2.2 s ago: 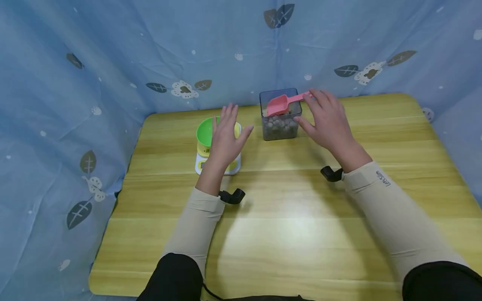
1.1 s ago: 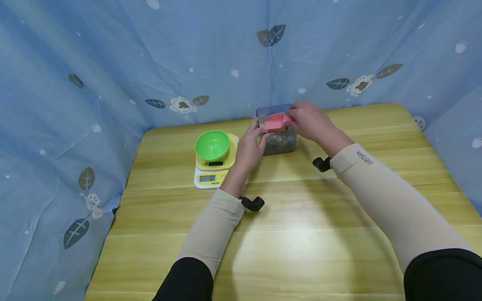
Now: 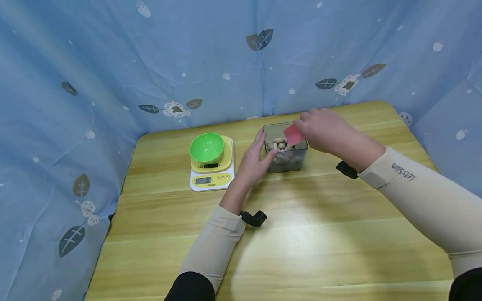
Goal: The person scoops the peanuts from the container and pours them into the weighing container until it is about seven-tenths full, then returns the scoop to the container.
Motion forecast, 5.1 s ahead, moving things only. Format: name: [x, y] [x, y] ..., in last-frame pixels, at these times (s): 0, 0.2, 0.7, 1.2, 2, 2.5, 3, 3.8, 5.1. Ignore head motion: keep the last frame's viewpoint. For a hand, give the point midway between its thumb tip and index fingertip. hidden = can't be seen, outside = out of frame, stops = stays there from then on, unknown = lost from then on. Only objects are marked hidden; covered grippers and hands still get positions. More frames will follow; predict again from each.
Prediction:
pink plastic scoop: [294, 134] [290, 137] [288, 140] [287, 140] [286, 141] [281, 144] [285, 142] [293, 137] [244, 129]
scoopful of peanuts: hidden hidden hidden hidden [279, 144] [277, 146] [279, 144] [287, 138] [237, 131]
left hand: [269, 139] [269, 139] [269, 139] [269, 139] [270, 139] [270, 140] [270, 140] [271, 140] [197, 144]
right hand: [304, 131] [296, 133] [293, 136] [293, 139] [292, 140] [285, 146] [293, 140] [304, 135] [254, 127]

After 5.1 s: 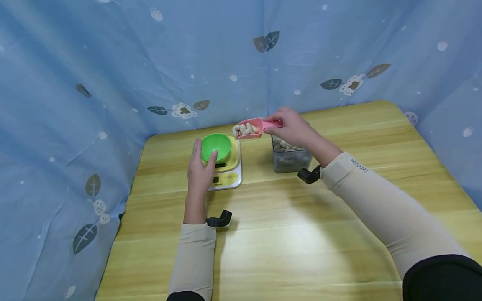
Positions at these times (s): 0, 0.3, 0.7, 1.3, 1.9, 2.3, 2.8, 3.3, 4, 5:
pink plastic scoop: [252, 129] [237, 134] [228, 141] [226, 142] [231, 138] [239, 135] [269, 130] [292, 134] [300, 137] [298, 141]
scoopful of peanuts: [245, 130] [231, 135] [223, 143] [222, 145] [218, 152] stops
right hand: [261, 126] [245, 132] [235, 139] [231, 140] [236, 137] [244, 134] [278, 129] [303, 134] [310, 128] [300, 134]

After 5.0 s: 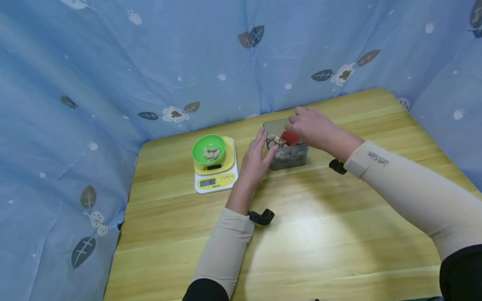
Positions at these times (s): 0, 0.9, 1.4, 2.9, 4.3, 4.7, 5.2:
pink plastic scoop: [291, 136] [289, 139] [286, 138] [294, 132] [273, 125] [255, 129] [230, 135]
scoopful of peanuts: hidden hidden [279, 144] [288, 134] [264, 127] [247, 131] [222, 137]
right hand: [292, 129] [296, 137] [293, 136] [304, 128] [281, 122] [263, 125] [238, 132]

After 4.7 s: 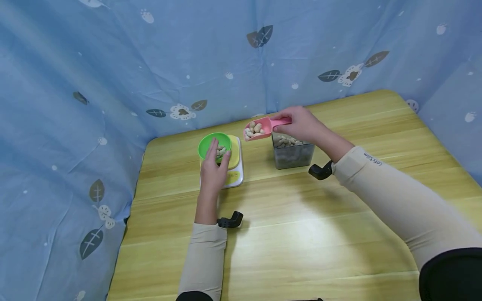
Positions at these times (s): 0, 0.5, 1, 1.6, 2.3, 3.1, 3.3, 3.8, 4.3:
pink plastic scoop: [261, 128] [237, 133] [226, 139] [223, 140] [226, 138] [233, 132] [240, 129] [271, 121] [291, 119]
scoopful of peanuts: [254, 130] [230, 135] [220, 141] [219, 143] [219, 148] [215, 150] stops
left hand: [220, 144] [203, 146] [202, 149] [202, 150] [202, 150] [201, 150] [202, 150] [205, 145] [228, 140]
right hand: [269, 124] [244, 131] [232, 136] [227, 137] [232, 134] [239, 129] [246, 126] [281, 118] [302, 116]

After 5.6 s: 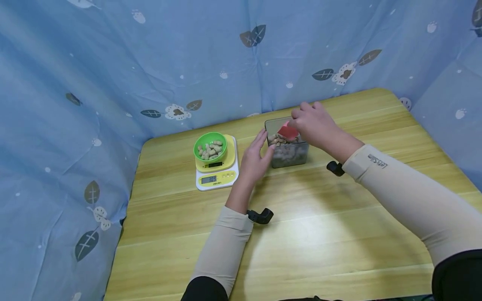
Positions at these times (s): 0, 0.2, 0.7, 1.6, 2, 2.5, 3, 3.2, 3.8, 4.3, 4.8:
pink plastic scoop: [288, 130] [287, 133] [286, 135] [284, 134] [284, 134] [284, 136] [282, 137] [281, 138] [284, 141] [284, 137] [285, 134]
right hand: [292, 126] [291, 128] [290, 130] [289, 130] [291, 129] [289, 134] [286, 137] [287, 136] [290, 138] [289, 135] [293, 130]

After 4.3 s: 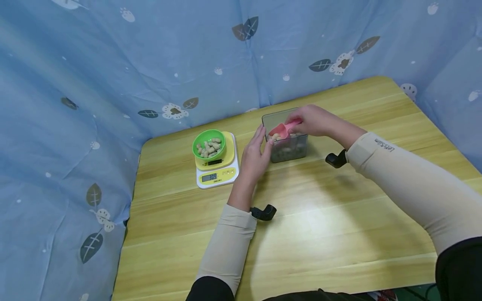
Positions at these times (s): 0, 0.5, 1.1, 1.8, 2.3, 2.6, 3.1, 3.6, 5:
pink plastic scoop: [281, 131] [282, 128] [284, 126] [285, 127] [287, 123] [286, 117] [264, 112] [233, 115] [216, 134]
scoopful of peanuts: [275, 136] [274, 132] [275, 130] [275, 129] [277, 125] [277, 119] [255, 114] [224, 117] [213, 136]
right hand: [286, 129] [290, 124] [293, 122] [294, 122] [297, 119] [297, 113] [275, 108] [243, 111] [220, 132]

